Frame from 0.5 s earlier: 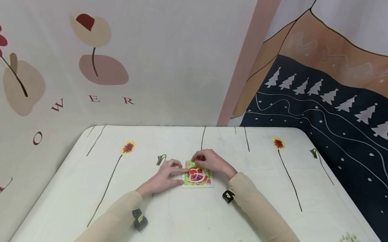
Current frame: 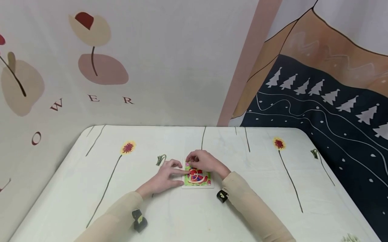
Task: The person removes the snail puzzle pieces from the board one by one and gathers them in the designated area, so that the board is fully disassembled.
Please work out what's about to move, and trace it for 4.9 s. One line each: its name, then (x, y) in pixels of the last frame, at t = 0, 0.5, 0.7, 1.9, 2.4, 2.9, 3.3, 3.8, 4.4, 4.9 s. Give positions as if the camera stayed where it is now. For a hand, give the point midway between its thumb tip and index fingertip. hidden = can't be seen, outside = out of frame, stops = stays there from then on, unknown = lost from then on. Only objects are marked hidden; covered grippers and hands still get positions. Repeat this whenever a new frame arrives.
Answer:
green corner puzzle piece with pink flower: (189, 165) (189, 164) (189, 164) (191, 163) (200, 158) (210, 156) (217, 156) (223, 157) stops
right hand: (182, 163) (183, 165) (183, 165) (186, 159) (195, 154) (206, 151) (212, 152) (218, 153) stops

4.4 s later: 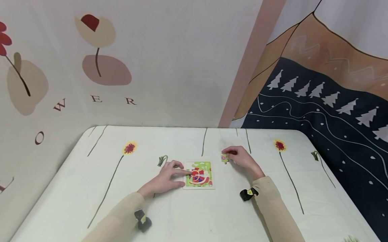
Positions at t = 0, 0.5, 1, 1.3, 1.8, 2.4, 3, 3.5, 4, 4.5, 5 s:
green edge puzzle piece with white spots: (199, 165) (199, 165) (199, 165) (199, 165) (199, 165) (198, 166) (198, 165) (199, 164) (208, 160) (220, 158) (229, 158)
left hand: (183, 179) (185, 177) (188, 176) stops
right hand: (220, 154) (219, 152) (212, 153) (205, 156) (194, 162) (191, 167) (192, 165) (194, 160) (204, 156) (216, 154) (226, 154)

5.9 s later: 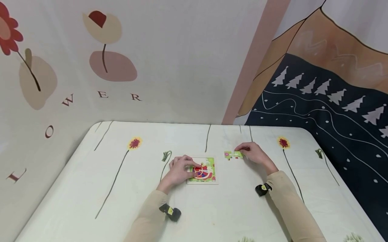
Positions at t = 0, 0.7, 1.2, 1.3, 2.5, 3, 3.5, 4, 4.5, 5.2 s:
light green corner puzzle piece: (210, 161) (210, 161) (210, 161) (210, 161) (211, 162) (212, 162) (217, 160) (228, 157) (241, 155) (250, 157)
left hand: (193, 172) (198, 171) (204, 174) stops
right hand: (233, 151) (231, 150) (222, 153) (219, 154) (205, 163) (207, 158) (212, 156) (223, 152) (236, 150) (245, 152)

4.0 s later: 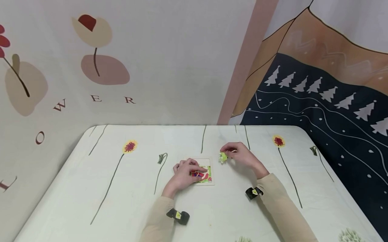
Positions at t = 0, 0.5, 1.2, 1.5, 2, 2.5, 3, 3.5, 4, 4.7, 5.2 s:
light green corner puzzle piece: (223, 157) (236, 155) (245, 156) stops
left hand: (199, 176) (198, 176) (199, 176) (199, 176) (198, 176) (194, 175) stops
right hand: (218, 152) (232, 150) (240, 152) (241, 152) (240, 152) (242, 153) (237, 154) (225, 158) (210, 166) (206, 169) (205, 169)

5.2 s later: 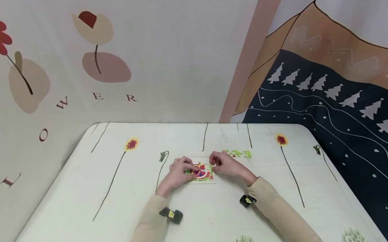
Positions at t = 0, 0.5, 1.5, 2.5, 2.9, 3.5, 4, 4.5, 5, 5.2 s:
green edge puzzle piece with red patch: (209, 167) (210, 166) (231, 161) (251, 163) stops
right hand: (207, 167) (207, 165) (230, 158) (249, 160) (248, 160) (247, 161) (247, 161) (243, 160) (218, 160) (210, 161)

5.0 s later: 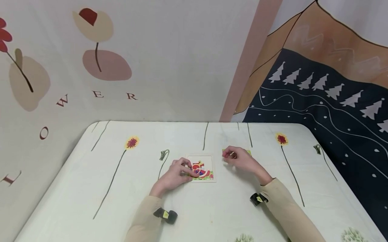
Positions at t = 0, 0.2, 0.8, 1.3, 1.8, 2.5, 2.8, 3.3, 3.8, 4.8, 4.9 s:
red snail shell puzzle piece: (199, 167) (199, 167) (199, 167) (199, 166) (199, 164) (209, 162) (214, 161) (225, 162) (236, 162) (240, 163) (240, 163)
right hand: (219, 159) (210, 160) (197, 164) (196, 163) (196, 161) (206, 158) (211, 156) (222, 158) (233, 158) stops

